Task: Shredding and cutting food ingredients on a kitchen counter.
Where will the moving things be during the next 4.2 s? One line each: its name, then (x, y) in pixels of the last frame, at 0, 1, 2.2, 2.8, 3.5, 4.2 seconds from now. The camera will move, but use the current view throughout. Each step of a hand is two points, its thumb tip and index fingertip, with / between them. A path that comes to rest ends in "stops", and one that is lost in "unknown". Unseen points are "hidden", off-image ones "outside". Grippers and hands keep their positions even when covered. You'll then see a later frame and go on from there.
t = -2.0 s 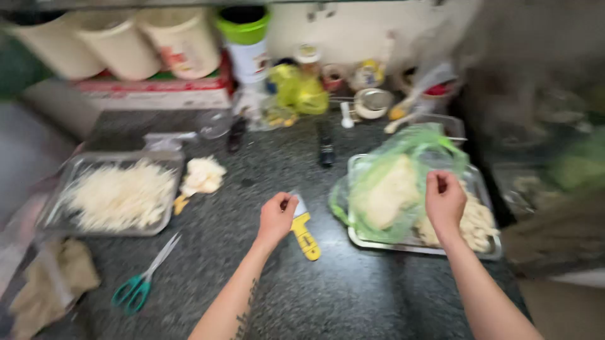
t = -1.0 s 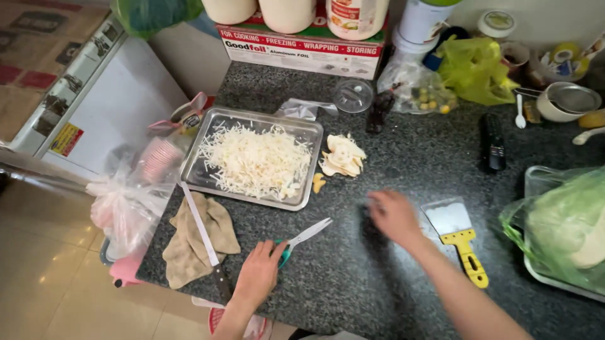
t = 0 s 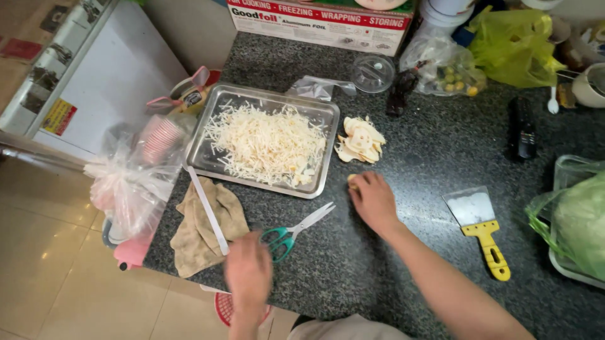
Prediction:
long knife with dark handle: (216, 229) (318, 202) (343, 216) (344, 215) (341, 219) (347, 209)
small yellow food piece: (353, 179) (358, 186) (366, 160) stops
left hand: (263, 249)/(260, 232) (311, 232)/(308, 226) (336, 240)/(327, 240) (333, 241)/(326, 241) (332, 243)/(323, 243) (334, 232)/(329, 228)
right hand: (353, 191)/(354, 185) (362, 191)/(368, 184) (368, 179)/(368, 175) stops

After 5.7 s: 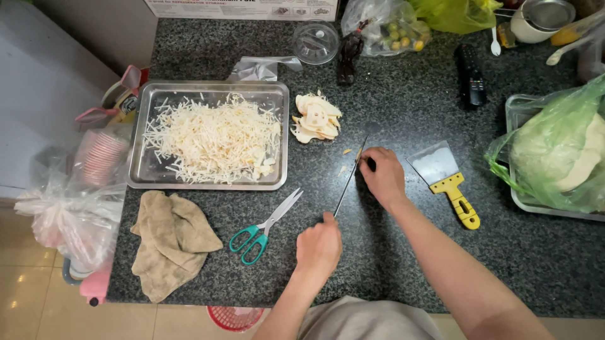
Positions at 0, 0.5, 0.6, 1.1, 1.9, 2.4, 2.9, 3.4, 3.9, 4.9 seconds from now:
long knife with dark handle: (341, 197) (338, 207) (332, 220) (338, 206) (338, 206) (331, 218) (339, 212) (342, 204) (337, 214) (341, 205)
left hand: (332, 226)/(324, 221) (325, 242)/(320, 241) (317, 255)/(308, 249) (331, 237)/(321, 238) (329, 236)/(320, 237) (323, 250)/(313, 251) (331, 243)/(321, 243) (333, 235)/(326, 236) (326, 248)/(319, 248) (331, 238)/(323, 235)

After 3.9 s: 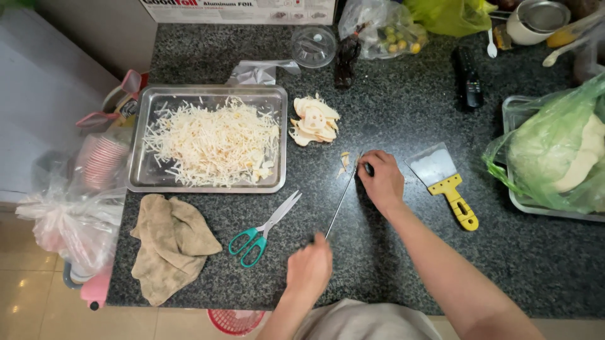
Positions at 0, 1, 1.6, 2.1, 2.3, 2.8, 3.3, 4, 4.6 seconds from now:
long knife with dark handle: (336, 215) (339, 207) (334, 218) (332, 218) (340, 211) (342, 206) (333, 228) (345, 205) (344, 210)
left hand: (325, 250)/(317, 249) (329, 240)/(322, 237) (323, 249)/(315, 249) (323, 247)/(314, 247) (331, 241)/(323, 244) (331, 242)/(324, 236) (318, 265)/(310, 259) (335, 236)/(325, 237) (331, 241)/(323, 243)

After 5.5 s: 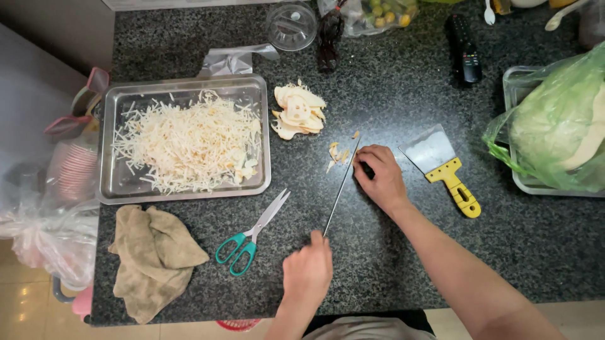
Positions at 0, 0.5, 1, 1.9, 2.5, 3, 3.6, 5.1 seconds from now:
long knife with dark handle: (334, 208) (338, 205) (338, 201) (336, 220) (326, 239) (315, 233) (277, 218) (139, 257)
small yellow food piece: (353, 157) (353, 155) (353, 157) (353, 157) (350, 161) (338, 165) stops
thin pale food slice: (298, 110) (298, 110) (298, 110) (298, 110) (298, 110) (298, 110) (298, 110) (367, 152)
left hand: (325, 244)/(316, 245) (332, 241)/(323, 243) (333, 236)/(324, 238) (329, 251)/(319, 252) (316, 275)/(307, 276) (310, 259)/(299, 258) (280, 247)/(271, 243) (234, 255)/(236, 223)
right hand: (357, 166)/(358, 161) (357, 166)/(357, 159) (357, 166)/(357, 160) (356, 167)/(357, 161) (354, 166)/(355, 163) (362, 166)/(364, 156) (369, 152)/(373, 135) (366, 156)/(367, 146)

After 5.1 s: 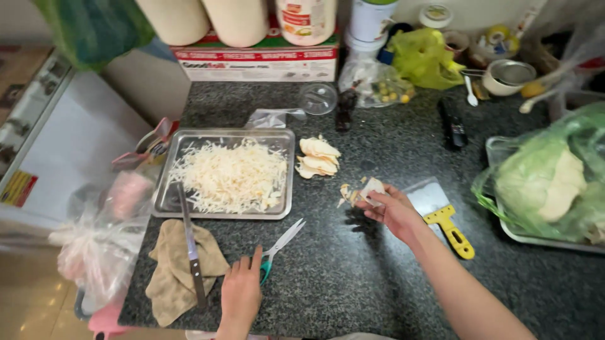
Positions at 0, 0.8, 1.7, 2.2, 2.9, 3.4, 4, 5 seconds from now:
teal-handled scissors: (270, 253) (340, 213) (350, 216) (349, 218) (346, 217) stops
left hand: (251, 278)/(257, 247) (342, 234)/(333, 218) (356, 232)/(349, 220) (356, 237)/(348, 224) (351, 237)/(344, 225) stops
right hand: (372, 195)/(374, 189) (374, 186)/(370, 184) (371, 183)/(371, 186) (370, 185)/(369, 188) stops

